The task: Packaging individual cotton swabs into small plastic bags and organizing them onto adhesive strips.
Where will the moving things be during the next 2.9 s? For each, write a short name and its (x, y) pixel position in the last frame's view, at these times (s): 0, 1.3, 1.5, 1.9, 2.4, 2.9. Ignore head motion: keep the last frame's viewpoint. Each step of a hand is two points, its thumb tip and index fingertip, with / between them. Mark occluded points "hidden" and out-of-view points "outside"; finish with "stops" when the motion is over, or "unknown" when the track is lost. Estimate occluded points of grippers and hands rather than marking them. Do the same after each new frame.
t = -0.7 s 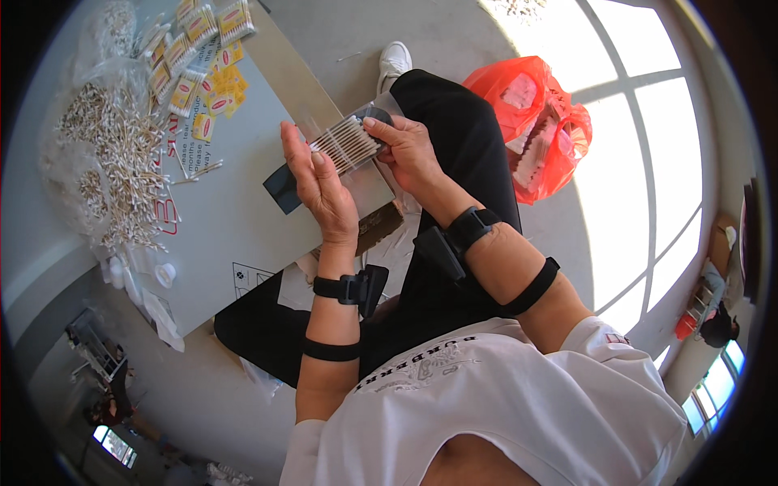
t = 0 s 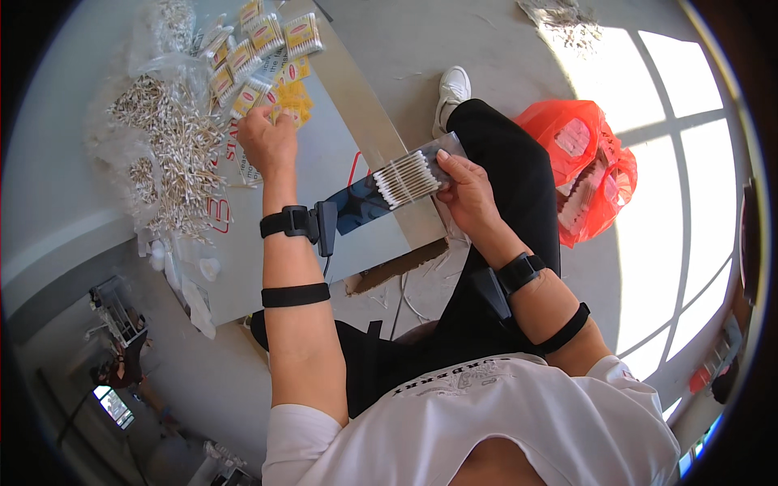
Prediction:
dark flat strip: (362, 202) (381, 204) (328, 204) (329, 207) (352, 191) (346, 200)
left hand: (284, 112)/(266, 113) (375, 176)/(374, 180) (383, 170)/(377, 176) (386, 170)/(378, 170) (411, 212)/(354, 181) (426, 221)/(370, 191)
right hand: (441, 153)/(437, 166) (420, 157)/(417, 157) (420, 157)/(417, 157) (422, 152)/(418, 158) (426, 159)/(426, 166) (435, 170)/(442, 181)

